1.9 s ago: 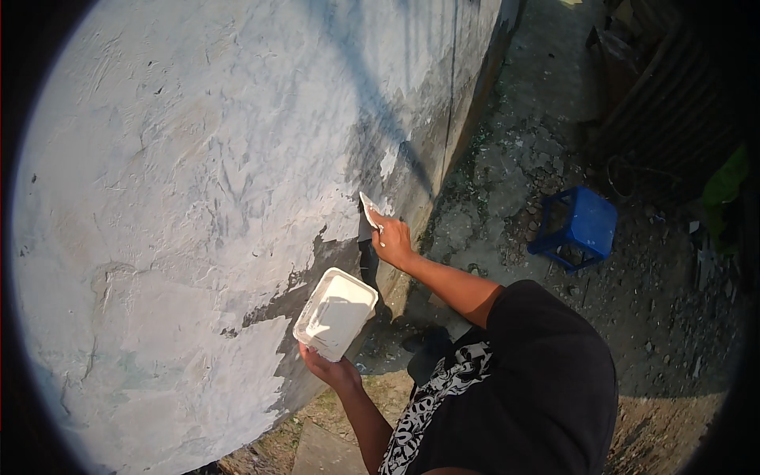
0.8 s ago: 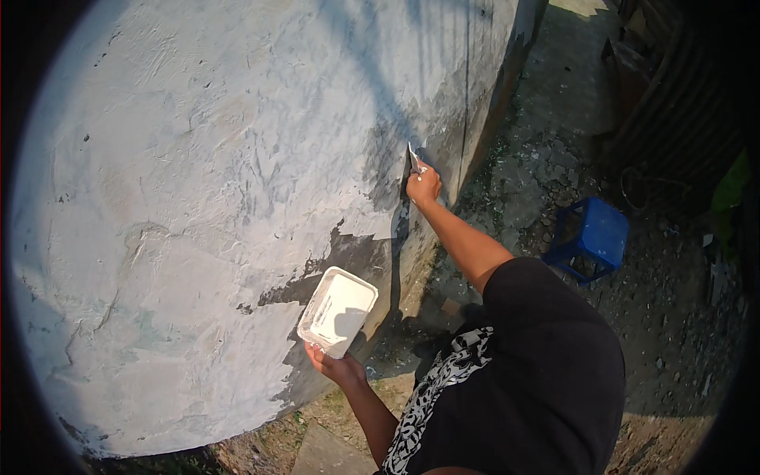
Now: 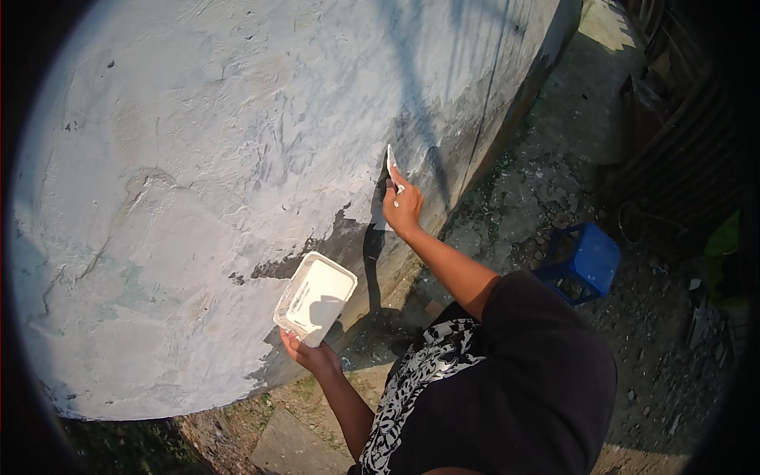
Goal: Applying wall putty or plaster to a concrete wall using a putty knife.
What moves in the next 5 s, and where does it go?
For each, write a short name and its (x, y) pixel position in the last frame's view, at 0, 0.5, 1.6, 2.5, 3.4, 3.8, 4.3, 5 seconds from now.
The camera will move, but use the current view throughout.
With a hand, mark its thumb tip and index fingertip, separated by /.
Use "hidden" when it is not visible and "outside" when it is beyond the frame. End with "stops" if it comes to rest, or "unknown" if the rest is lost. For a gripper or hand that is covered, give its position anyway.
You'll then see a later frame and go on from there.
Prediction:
white rectangular plastic putty tub: (315, 298) (318, 290) (308, 314) (307, 328) (306, 328) (296, 339) (288, 327) (276, 341)
flat red-stained putty scraper: (392, 165) (402, 175) (363, 205) (340, 245) (351, 260) (346, 262) (357, 252) (310, 308)
left hand: (289, 333)/(283, 322) (292, 324)/(286, 309) (284, 352)/(279, 338) (287, 364)/(280, 350) (280, 364)/(280, 352) (271, 368)/(270, 355) (267, 358)/(263, 345) (253, 377)/(254, 363)
right hand: (394, 190)/(392, 170) (400, 196)/(399, 178) (364, 224)/(359, 201) (350, 243)/(354, 236) (357, 262)/(357, 254) (349, 262)/(355, 254) (358, 260)/(361, 259) (329, 323)/(310, 315)

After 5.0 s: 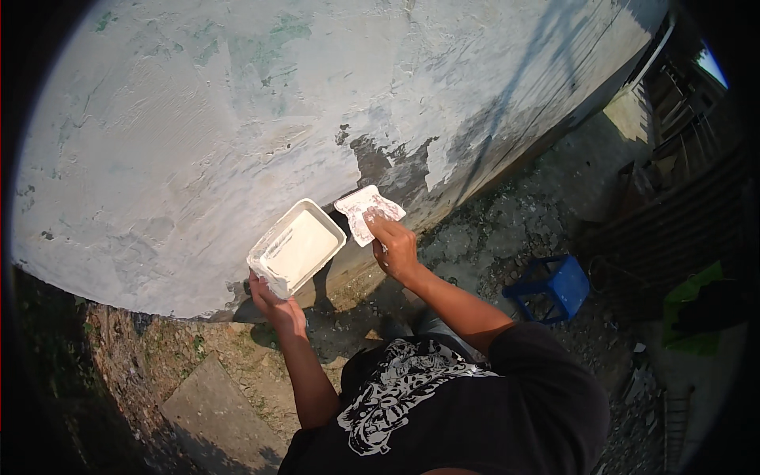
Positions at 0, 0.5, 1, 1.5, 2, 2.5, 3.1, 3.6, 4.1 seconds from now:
white rectangular plastic putty tub: (297, 247) (334, 228) (373, 224) (376, 228) (378, 230) (374, 232) (344, 227) (377, 223) (369, 230)
flat red-stained putty scraper: (368, 214) (453, 195) (479, 201) (473, 200) (460, 205) (446, 206) (445, 193) (431, 181) (425, 225)
left hand: (253, 282)/(254, 268) (289, 252)/(285, 235) (320, 242)/(313, 220) (328, 250)/(317, 227) (330, 251)/(319, 228) (324, 251)/(313, 229) (305, 247)/(290, 229) (339, 234)/(325, 215) (328, 242)/(316, 226)
right hand: (379, 237)/(369, 219) (457, 197)/(452, 185) (503, 186)/(490, 182) (485, 181)/(481, 181) (464, 190)/(462, 190) (449, 198)/(443, 195) (462, 192)/(452, 175) (402, 194)/(390, 184) (416, 209)/(417, 206)

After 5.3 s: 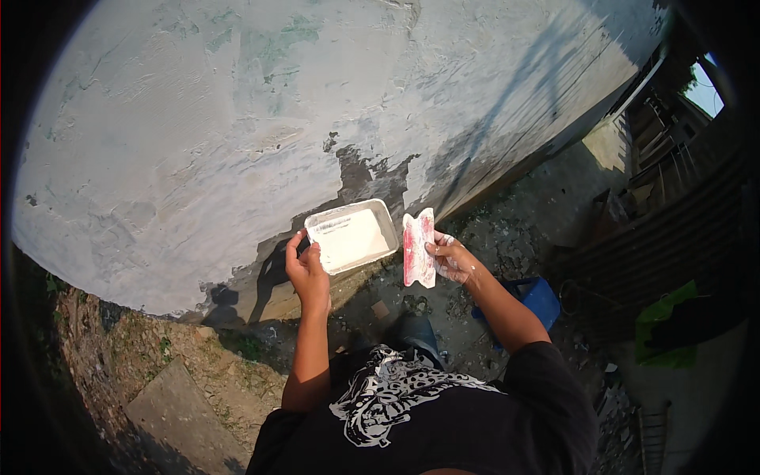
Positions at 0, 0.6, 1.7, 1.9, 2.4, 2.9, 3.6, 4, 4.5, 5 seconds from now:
white rectangular plastic putty tub: (351, 236) (301, 258) (292, 260) (296, 250) (292, 253) (290, 262) (286, 261) (287, 266) (300, 256) (375, 221)
flat red-stained putty scraper: (419, 248) (382, 186) (405, 166) (379, 193) (396, 170) (392, 175) (379, 185) (407, 199) (352, 215) (390, 222)
left hand: (314, 244)/(307, 230) (264, 270)/(254, 258) (253, 277)/(244, 265) (256, 266)/(250, 253) (252, 272)/(246, 258) (251, 281)/(244, 268) (248, 282)/(240, 270) (248, 286)/(241, 272) (257, 279)/(247, 265) (330, 234)/(321, 211)
right hand: (425, 246)/(414, 234) (368, 205)/(380, 187) (393, 182)/(407, 164) (390, 209)/(390, 194) (389, 195)/(393, 178) (378, 191)/(392, 172) (384, 207)/(388, 187) (401, 208)/(405, 200) (372, 229)/(364, 216) (425, 228)/(403, 209)

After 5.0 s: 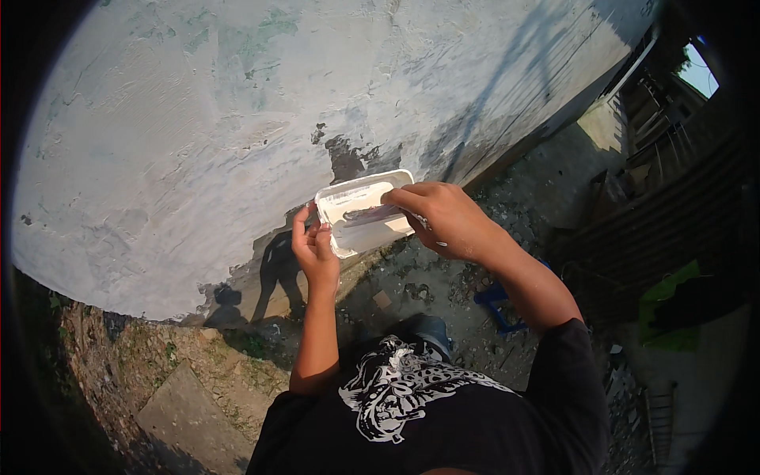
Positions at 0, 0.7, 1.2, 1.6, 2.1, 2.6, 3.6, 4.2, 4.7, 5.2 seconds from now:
white rectangular plastic putty tub: (367, 213) (367, 209) (380, 222) (409, 224) (429, 187) (401, 194) (397, 196) (399, 193) (410, 206) (417, 199)
flat red-stained putty scraper: (380, 213) (363, 223) (433, 194) (470, 227) (505, 211) (462, 167) (455, 169) (430, 165) (458, 164) (465, 176)
left hand: (322, 228)/(312, 205) (324, 220)/(316, 200) (336, 225)/(333, 208) (369, 224)/(365, 208) (394, 179)/(392, 169) (373, 193)/(368, 184) (371, 198)/(368, 190) (374, 196)/(371, 187) (387, 206)/(381, 200) (392, 195)/(391, 192)
right hand: (417, 216)/(392, 199) (392, 212)/(372, 201) (451, 192)/(444, 177) (480, 232)/(483, 229) (508, 218)/(508, 219) (463, 169)/(461, 168) (456, 181)/(453, 176) (437, 181)/(433, 166) (456, 172)/(457, 168) (461, 180)/(459, 179)

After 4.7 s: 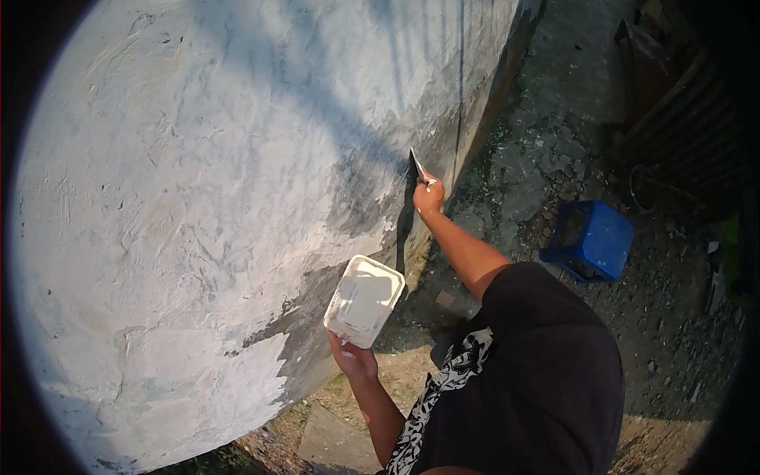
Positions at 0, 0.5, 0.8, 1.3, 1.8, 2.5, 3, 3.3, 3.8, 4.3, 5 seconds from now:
white rectangular plastic putty tub: (363, 300) (370, 284) (356, 269) (362, 279) (354, 289) (349, 293) (341, 303) (342, 302) (352, 299) (366, 297) (372, 292)
flat red-stained putty scraper: (419, 167) (437, 174) (387, 206) (442, 173) (411, 203) (418, 168) (377, 190) (429, 145) (390, 187) (425, 138) (439, 134)
left hand: (332, 332)/(333, 314) (334, 313)/(340, 297) (324, 304)/(330, 288) (335, 312)/(340, 295) (329, 322)/(331, 305) (327, 328)/(327, 311) (322, 340)/(320, 322) (320, 339)/(322, 320) (328, 333)/(331, 317) (338, 332)/(339, 314) (344, 321)/(347, 303)
right hand: (422, 181)/(422, 172) (433, 186)/(433, 181) (385, 223)/(387, 207) (445, 180)/(446, 174) (418, 214)/(415, 209) (421, 182)/(420, 171) (395, 208)/(387, 189) (432, 155)/(432, 150) (406, 198)/(401, 181) (419, 151)/(423, 140) (447, 142)/(449, 133)

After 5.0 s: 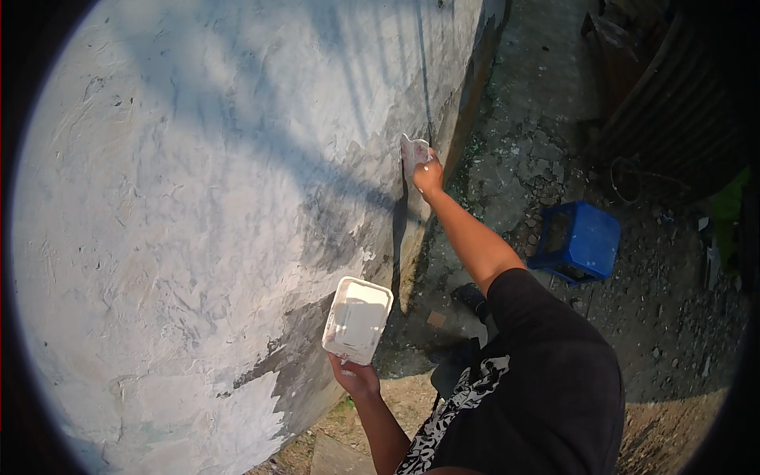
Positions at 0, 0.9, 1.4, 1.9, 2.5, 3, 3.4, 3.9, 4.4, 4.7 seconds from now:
white rectangular plastic putty tub: (357, 321) (339, 341) (329, 359) (320, 351) (315, 346) (331, 391) (361, 398) (349, 418) (338, 431) (340, 434)
flat red-stained putty scraper: (414, 154) (387, 220) (355, 271) (367, 225) (346, 261) (311, 433) (332, 448) (319, 447) (344, 446) (346, 440)
left hand: (331, 352)/(333, 334) (322, 377)/(322, 361) (319, 395)/(317, 379) (311, 389)/(306, 371) (303, 387)/(296, 370) (331, 423)/(313, 401) (360, 426)/(339, 404) (341, 444)/(322, 424) (337, 453)/(314, 433) (340, 457)/(315, 436)
right hand: (422, 162)/(425, 152) (389, 230)/(387, 226) (362, 288)/(356, 274) (368, 241)/(365, 232) (359, 263)/(351, 257) (331, 418)/(303, 424) (349, 447)/(330, 450) (338, 449)/(330, 447) (369, 450)/(349, 447) (371, 447)/(347, 443)

